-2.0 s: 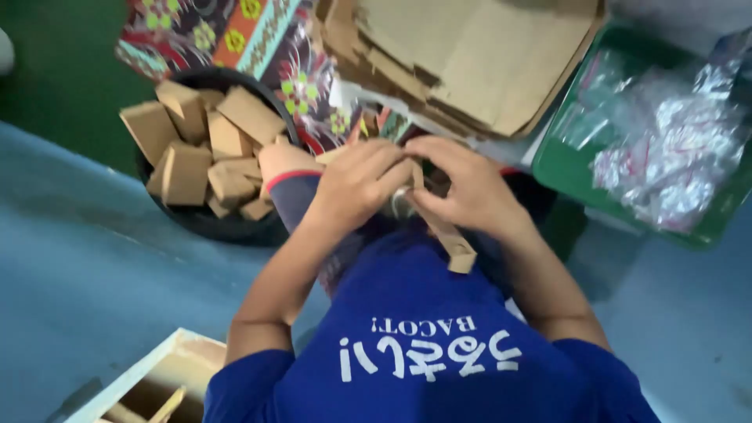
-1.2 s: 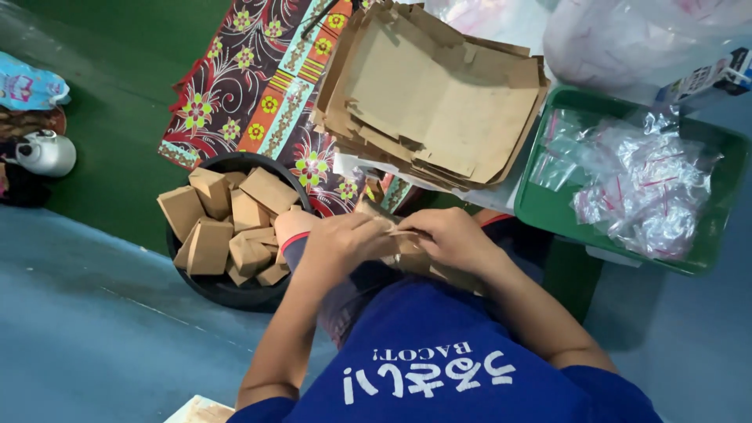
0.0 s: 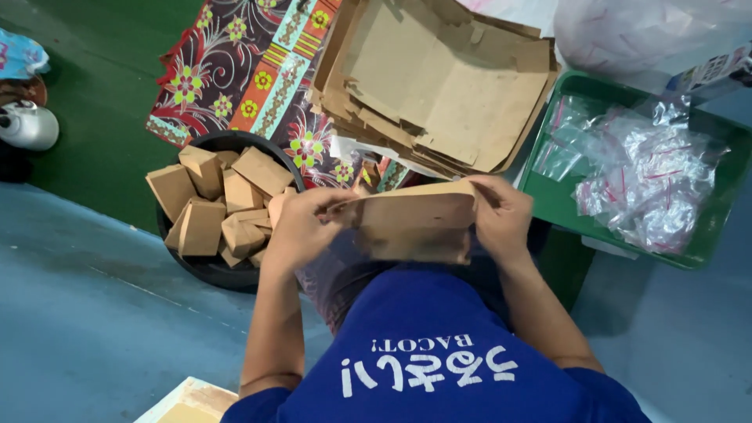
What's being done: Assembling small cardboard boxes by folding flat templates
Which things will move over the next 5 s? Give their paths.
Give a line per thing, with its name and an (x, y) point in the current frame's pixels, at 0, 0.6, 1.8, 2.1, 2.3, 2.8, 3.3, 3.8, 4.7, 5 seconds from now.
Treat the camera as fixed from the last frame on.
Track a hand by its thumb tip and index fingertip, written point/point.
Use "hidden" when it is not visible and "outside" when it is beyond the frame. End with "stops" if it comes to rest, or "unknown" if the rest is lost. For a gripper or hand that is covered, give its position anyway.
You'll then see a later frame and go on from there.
brown cardboard food box: (411, 220) (402, 190) (417, 221) (422, 215) (424, 217) (459, 115) (433, 91) stops
brown cardboard food box: (246, 233) (246, 233) (246, 233) (246, 233) (246, 233) (246, 233) (246, 233) (246, 233) (234, 231) (212, 226)
left hand: (352, 217)/(360, 193) (321, 141)/(316, 131) (396, 234)/(378, 225) (378, 238)/(371, 201) (323, 201)/(343, 186) (388, 109)/(369, 111) (405, 113)/(391, 104) (257, 225)/(240, 221) (223, 231)/(221, 229) (185, 247)/(191, 245)
right hand: (469, 181)/(462, 179) (450, 208)/(496, 143) (448, 206)/(446, 205) (471, 186)/(472, 184) (534, 176)/(527, 172) unknown

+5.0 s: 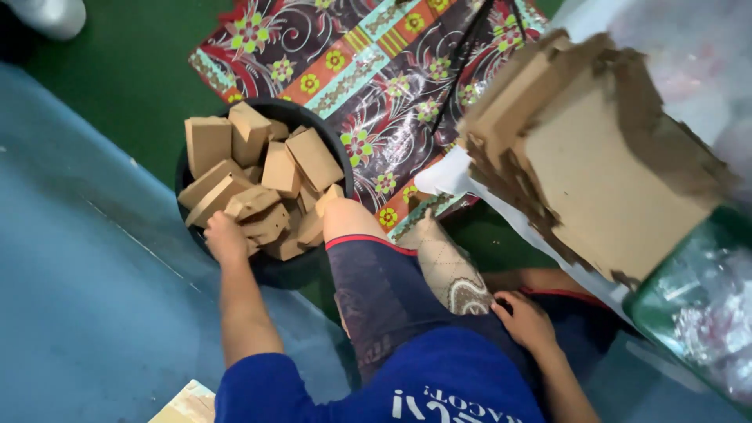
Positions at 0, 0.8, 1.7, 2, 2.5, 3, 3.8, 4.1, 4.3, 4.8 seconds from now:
brown cardboard food box: (254, 208) (356, 255) (455, 262) (471, 259) (461, 263) (474, 269) (338, 257) (514, 184) (660, 271) (620, 307)
brown cardboard food box: (266, 227) (392, 295) (462, 301) (507, 289) (502, 292) (495, 287) outside outside outside outside
left hand: (220, 223)/(226, 222) (316, 299)/(301, 278) (437, 264)/(442, 243) (487, 313)/(463, 320) (486, 314)/(469, 317) (473, 312)/(479, 299) (359, 379)/(354, 392) (493, 328)/(503, 311) (625, 359)/(619, 368) (673, 393)/(666, 375)
right hand: (495, 305)/(495, 297) (499, 335)/(490, 276) (477, 327)/(498, 274) (499, 314)/(490, 266) (485, 305)/(480, 287) (478, 286)/(484, 251) outside outside outside (681, 313)/(688, 276)

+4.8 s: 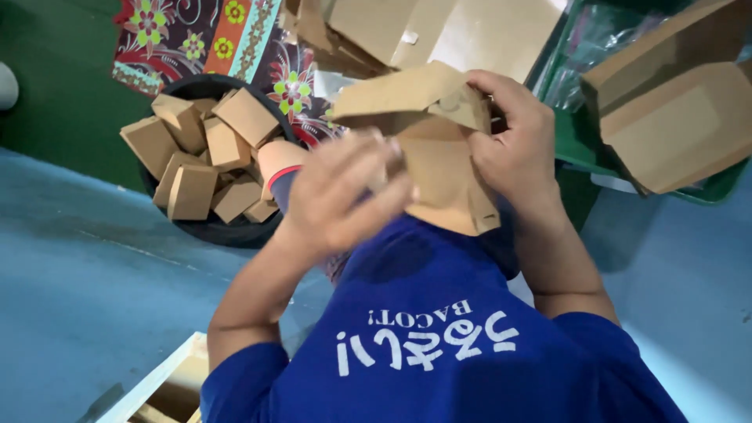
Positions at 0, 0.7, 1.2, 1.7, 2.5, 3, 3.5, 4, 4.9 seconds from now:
brown cardboard food box: (425, 141) (428, 167) (436, 177) (434, 166) (429, 161) (428, 120) (389, 152) (390, 181) (417, 185)
left hand: (415, 195)/(402, 182) (391, 176)/(364, 155) (397, 148)/(385, 142) (339, 125)/(357, 107) (357, 132)/(346, 111) (342, 125)/(275, 72) (306, 134)/(314, 106) (393, 177)/(375, 163) (382, 194)/(371, 140)
right hand: (476, 123)/(461, 84) (441, 163)/(437, 133) (426, 182)/(480, 150) (477, 151)/(503, 121) (481, 159)/(492, 112) (480, 144)/(495, 86) (456, 220)/(508, 124) (431, 169)/(406, 160) (452, 143)/(448, 145)

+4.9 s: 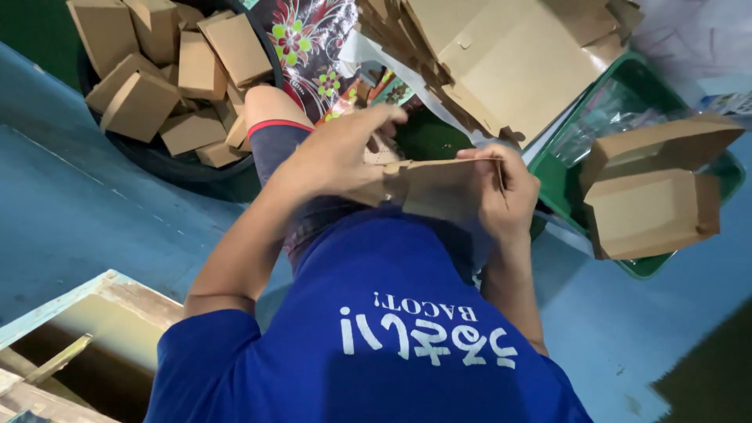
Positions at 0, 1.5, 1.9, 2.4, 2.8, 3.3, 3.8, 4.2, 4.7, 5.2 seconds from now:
brown cardboard food box: (432, 186) (413, 164) (426, 163) (410, 167) (422, 175) (413, 169) (529, 45) (531, 37) (514, 38) (495, 26)
left hand: (394, 182)/(402, 125) (353, 134)/(371, 110) (379, 146)/(393, 131) (416, 186)/(418, 156) (418, 168)/(420, 146) (376, 143)/(387, 135) (356, 16)/outside (459, 97)/(477, 42) outside outside
right hand: (480, 157)/(475, 157) (482, 141)/(486, 143) (447, 198)/(493, 162) (438, 174)/(430, 153) (462, 164)/(452, 158) (477, 176)/(490, 155) (581, 121)/(591, 102) (527, 123)/(531, 103) (521, 136)/(546, 117) (501, 131)/(529, 107)

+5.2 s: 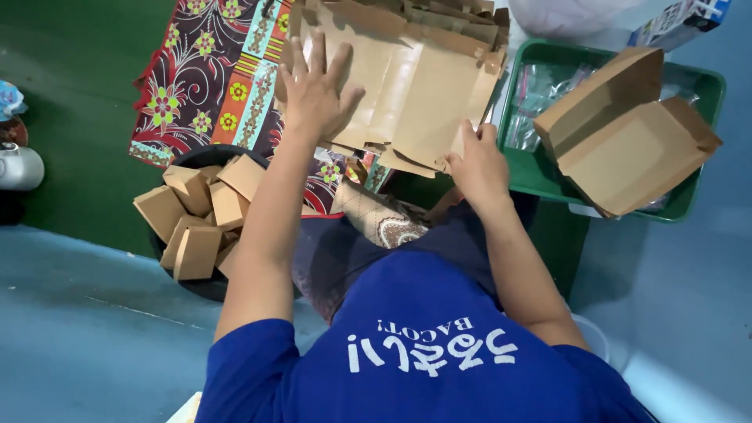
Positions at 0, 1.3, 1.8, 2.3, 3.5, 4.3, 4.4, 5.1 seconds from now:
brown cardboard food box: (623, 132) (621, 132) (599, 139) (428, 213) (414, 219) (398, 219) (390, 223) (400, 232)
left hand: (361, 83)/(344, 42) (373, 237)/(372, 230) (383, 213)/(388, 198) (380, 267)/(372, 255) (385, 210)/(380, 192) (363, 217)/(366, 195) (358, 208)/(357, 192) (378, 211)/(373, 219)
right hand: (450, 154)/(465, 125) (639, 175)/(704, 166) (634, 190)/(698, 153) (536, 215)/(529, 209) (431, 195)/(428, 197) (415, 228)/(397, 205) (412, 271)/(387, 210) (381, 237)/(381, 200)

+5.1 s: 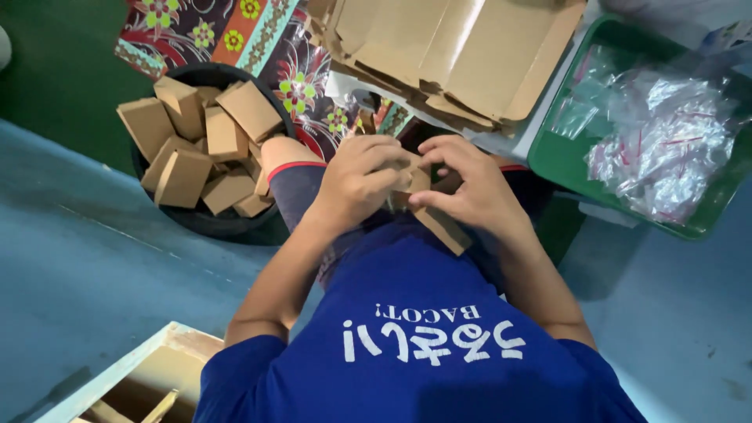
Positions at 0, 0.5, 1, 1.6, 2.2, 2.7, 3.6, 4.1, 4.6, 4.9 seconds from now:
brown cardboard food box: (421, 197) (414, 196) (405, 191) (410, 187) (400, 178) (400, 182) (417, 187) (409, 185) stops
left hand: (411, 170)/(403, 177) (400, 170)/(395, 182) (393, 198)/(397, 170) (406, 206)/(374, 190) (366, 162)/(383, 148) (368, 170)/(379, 150) (413, 185)/(415, 185) (412, 168)/(417, 168) (407, 173)/(418, 165) (408, 199)/(397, 180)
right hand: (408, 199)/(416, 158) (426, 184)/(432, 182) (439, 187)/(408, 161) (407, 175)/(407, 178) (415, 186)/(427, 144) (440, 179)/(426, 154) (428, 200)/(420, 166) (426, 193)/(433, 151) (424, 202)/(448, 178) (439, 186)/(455, 177)

